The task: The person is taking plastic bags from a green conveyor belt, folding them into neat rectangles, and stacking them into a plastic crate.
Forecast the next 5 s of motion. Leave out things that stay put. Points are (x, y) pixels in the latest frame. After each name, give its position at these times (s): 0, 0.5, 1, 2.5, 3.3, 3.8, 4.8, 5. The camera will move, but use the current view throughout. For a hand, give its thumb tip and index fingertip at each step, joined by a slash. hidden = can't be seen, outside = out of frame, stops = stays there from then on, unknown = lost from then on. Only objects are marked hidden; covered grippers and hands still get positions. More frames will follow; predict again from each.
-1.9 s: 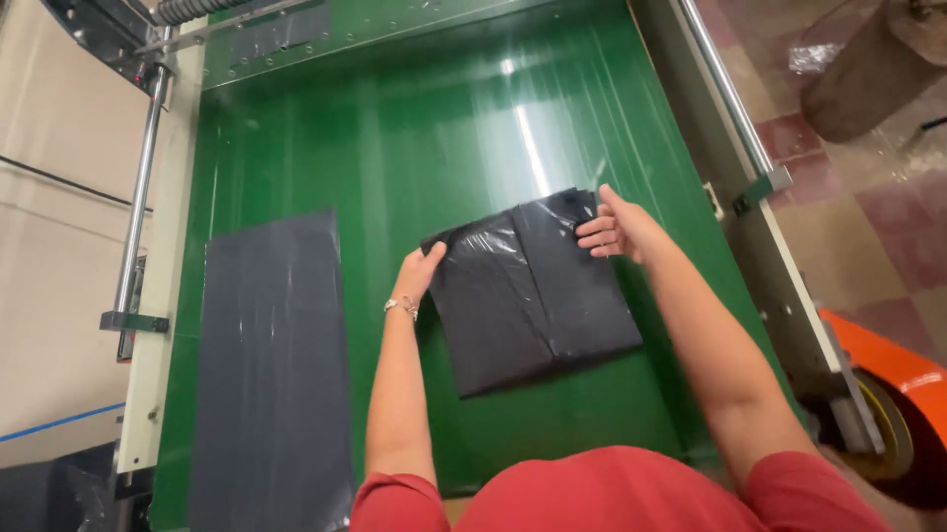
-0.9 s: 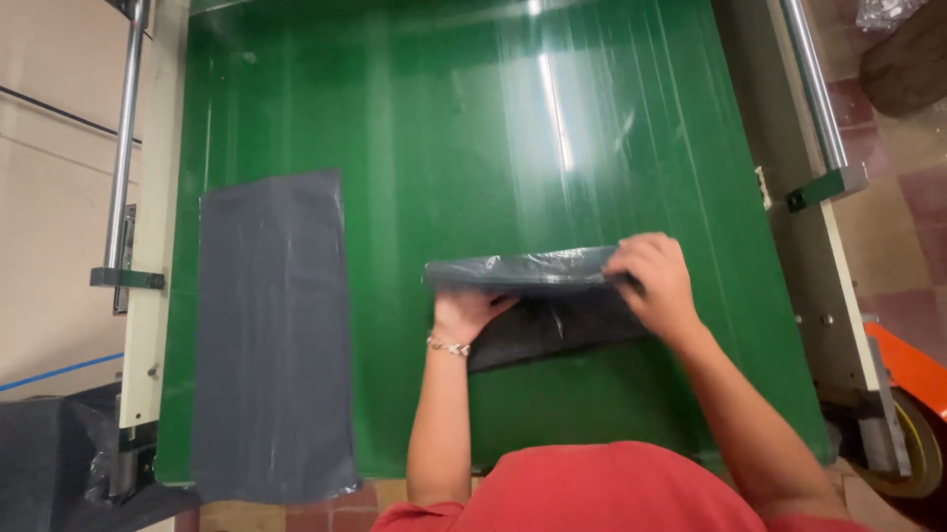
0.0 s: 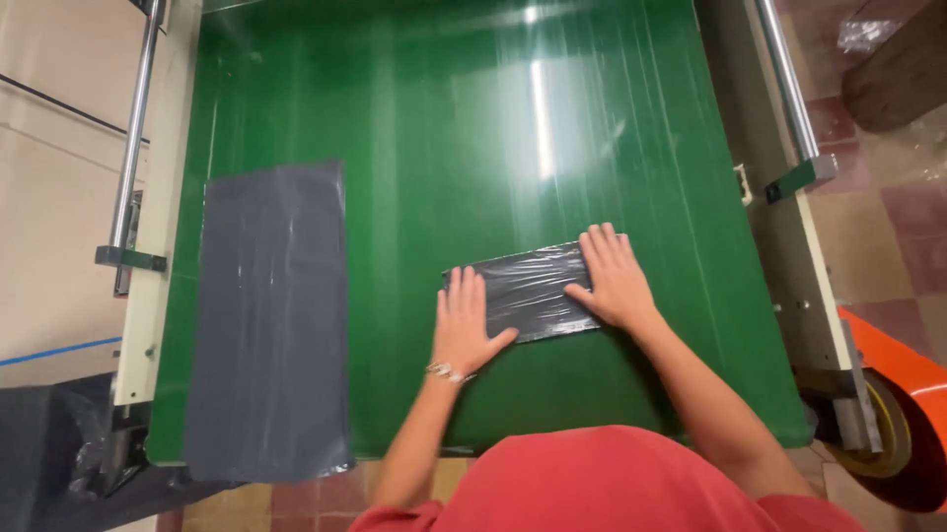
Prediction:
folded black plastic bag: (536, 293) (558, 318) (576, 305) (553, 321) stops
folded black plastic bag: (271, 322) (271, 322) (271, 322) (307, 248) (301, 256) (287, 276) (296, 279) (286, 277)
left hand: (515, 337)/(482, 279) (543, 367)/(539, 365) (542, 293)/(524, 300) (213, 204)/(212, 199) (175, 227)/(237, 234) (216, 266)/(196, 249) (223, 261)/(210, 250) (234, 320)/(217, 300)
right hand: (562, 289)/(583, 235) (534, 386)/(523, 365) (615, 329)/(593, 319) (316, 176)/(324, 180) (310, 216)/(297, 204) (272, 305)/(273, 289) (313, 238)/(310, 234) (299, 242)/(290, 231)

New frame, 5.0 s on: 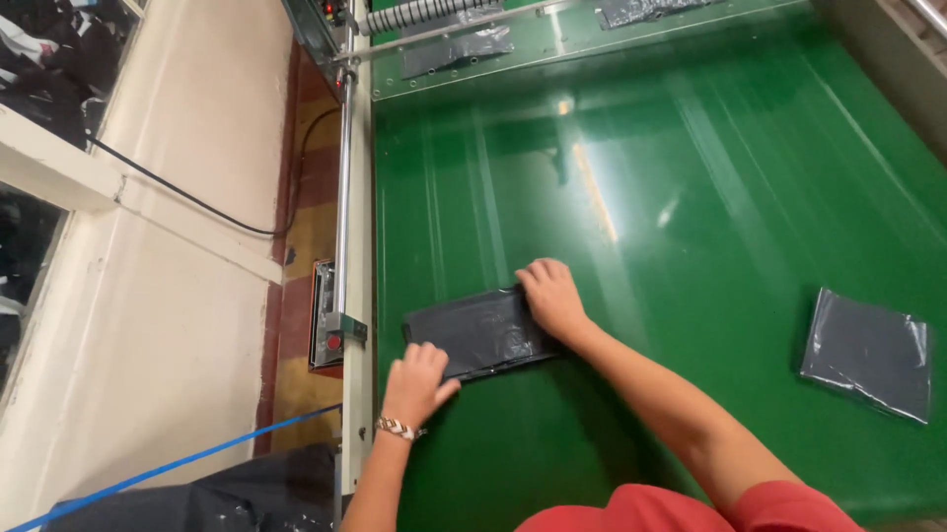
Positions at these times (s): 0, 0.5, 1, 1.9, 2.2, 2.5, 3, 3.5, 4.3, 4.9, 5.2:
folded black plastic bag: (869, 355) (869, 355) (869, 355) (869, 355) (869, 355) (869, 355) (869, 355) (876, 360) (888, 369) (754, 446) (735, 417)
folded black plastic bag: (482, 334) (524, 373) (529, 392) (545, 360) (550, 361) (570, 374) (618, 386) (874, 344) (902, 366) (753, 447) (735, 419)
left hand: (450, 380)/(436, 359) (502, 422)/(492, 425) (364, 343)/(335, 335) (489, 328)/(512, 359) (517, 345)/(501, 348) (534, 358)/(528, 352) (579, 371)/(566, 362) (829, 319)/(807, 315) (879, 371)/(869, 360) (371, 411)/(342, 409) (368, 356)/(329, 345)
right hand: (525, 292)/(519, 281) (517, 441)/(494, 422) (558, 450)/(515, 441) (555, 362)/(553, 381) (570, 362)/(555, 368) (574, 370)/(599, 342) (648, 374)/(653, 367) (920, 342)/outside (891, 386)/(869, 330) (770, 457)/(766, 429) (759, 433)/(760, 417)

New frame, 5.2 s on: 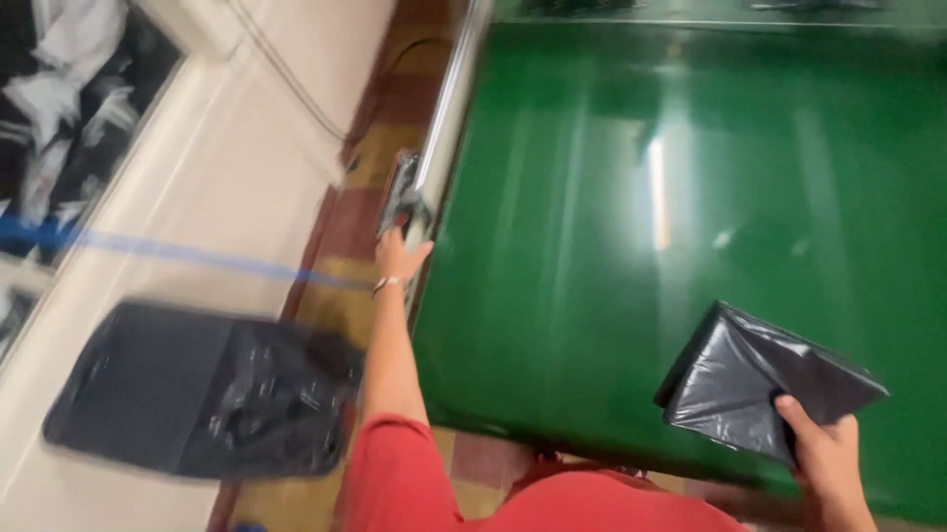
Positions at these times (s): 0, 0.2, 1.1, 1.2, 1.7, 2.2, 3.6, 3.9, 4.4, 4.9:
folded black plastic bag: (762, 384) (761, 385) (766, 371) (771, 369) (798, 396) (914, 510) hidden hidden hidden hidden
folded black plastic bag: (762, 384) (761, 385) (766, 371) (772, 369) (799, 396) (916, 510) hidden hidden hidden hidden
stack of black plastic bags: hidden hidden hidden hidden hidden hidden (864, 339) (864, 339) (845, 327) (828, 332)
left hand: (430, 245)/(398, 226) (430, 234)/(404, 218) (430, 236)/(402, 219) (430, 236)/(401, 221) (435, 236)/(398, 248) (562, 300)/(556, 299) outside (917, 460)/(903, 444) outside (907, 337)/outside
right hand: (783, 399)/(788, 389) (792, 401)/(784, 406) (809, 388)/(794, 392) (812, 388)/(799, 387) (845, 418)/(824, 420) outside unknown

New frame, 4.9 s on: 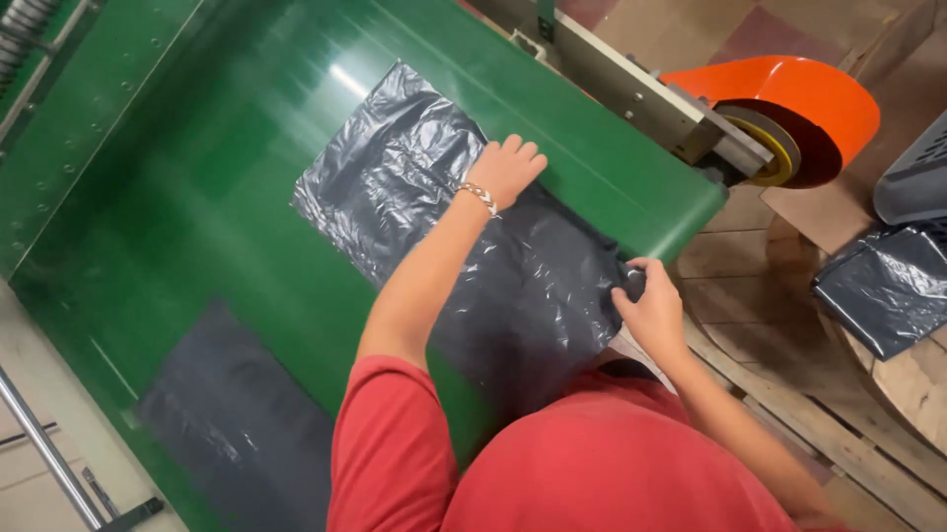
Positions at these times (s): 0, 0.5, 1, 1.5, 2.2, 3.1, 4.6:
stack of black plastic bags: (466, 244) (477, 256) (448, 219) (418, 267) (436, 283) (435, 309) (426, 320)
left hand: (510, 184)/(534, 164) (444, 151)/(454, 151) (250, 52)/(266, 29) (262, 238)/(266, 234) (380, 392)/(381, 386) (459, 450)/(446, 442) (404, 404)/(403, 420)
right hand: (617, 294)/(631, 269) (628, 286)/(623, 282) (572, 398)/(549, 352) (418, 431)/(430, 424) (446, 450)/(450, 418) (425, 366)/(428, 360) (407, 378)/(408, 379)

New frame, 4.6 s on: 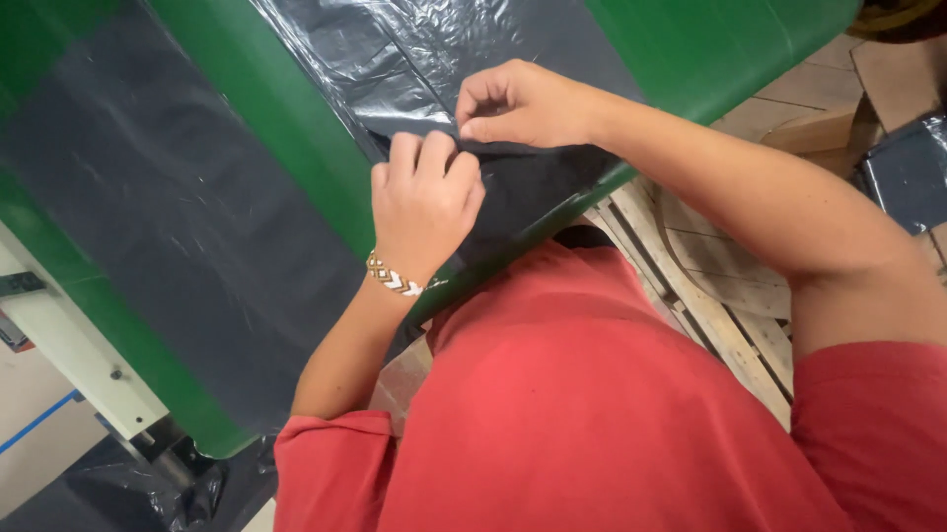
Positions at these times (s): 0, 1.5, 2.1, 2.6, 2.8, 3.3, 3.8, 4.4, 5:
stack of black plastic bags: (466, 96) (409, 66) (409, 66) (409, 66) (409, 66) (409, 92) (417, 83) (427, 101) (440, 99)
flat black plastic bag: hidden outside outside (681, 28) stops
left hand: (461, 161)/(458, 180) outside outside (482, 264)/(470, 239) (472, 263)/(464, 249) (462, 199)/(451, 207) (478, 300)/(475, 266) (466, 284)/(469, 250) (468, 272)/(467, 244)
right hand: (463, 134)/(464, 136) outside (825, 26)/(869, 7) (797, 31)/outside (665, 77)/(678, 45) (477, 209)/(475, 189) (473, 136)/(485, 130) (475, 178)/(482, 172) (475, 210)/(476, 198)

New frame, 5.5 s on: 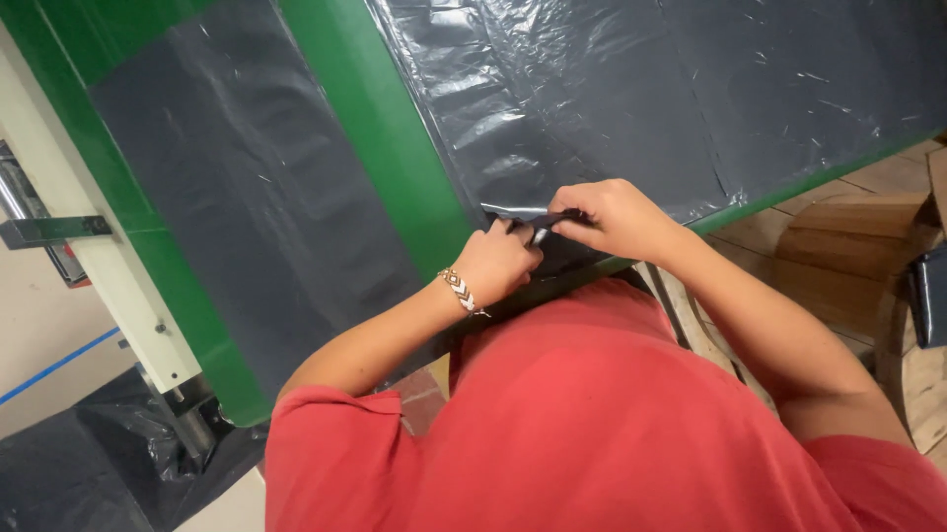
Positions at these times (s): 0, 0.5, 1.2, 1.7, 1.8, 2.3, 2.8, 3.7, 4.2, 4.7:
stack of black plastic bags: (547, 111) (543, 98) (515, 11) stops
flat black plastic bag: hidden hidden (516, 56) (771, 19) (776, 13) (761, 21) (780, 51) stops
crumpled black plastic bag: hidden hidden hidden hidden hidden hidden hidden (500, 80) (396, 223) (300, 356)
left hand: (524, 281)/(531, 264) (534, 247)/(528, 250) outside unknown
right hand: (557, 226)/(566, 224) (546, 257)/(552, 231) (617, 189)/(628, 181) outside outside outside outside (748, 181)/(771, 163) (635, 221)/(641, 182) (628, 227)/(635, 220)

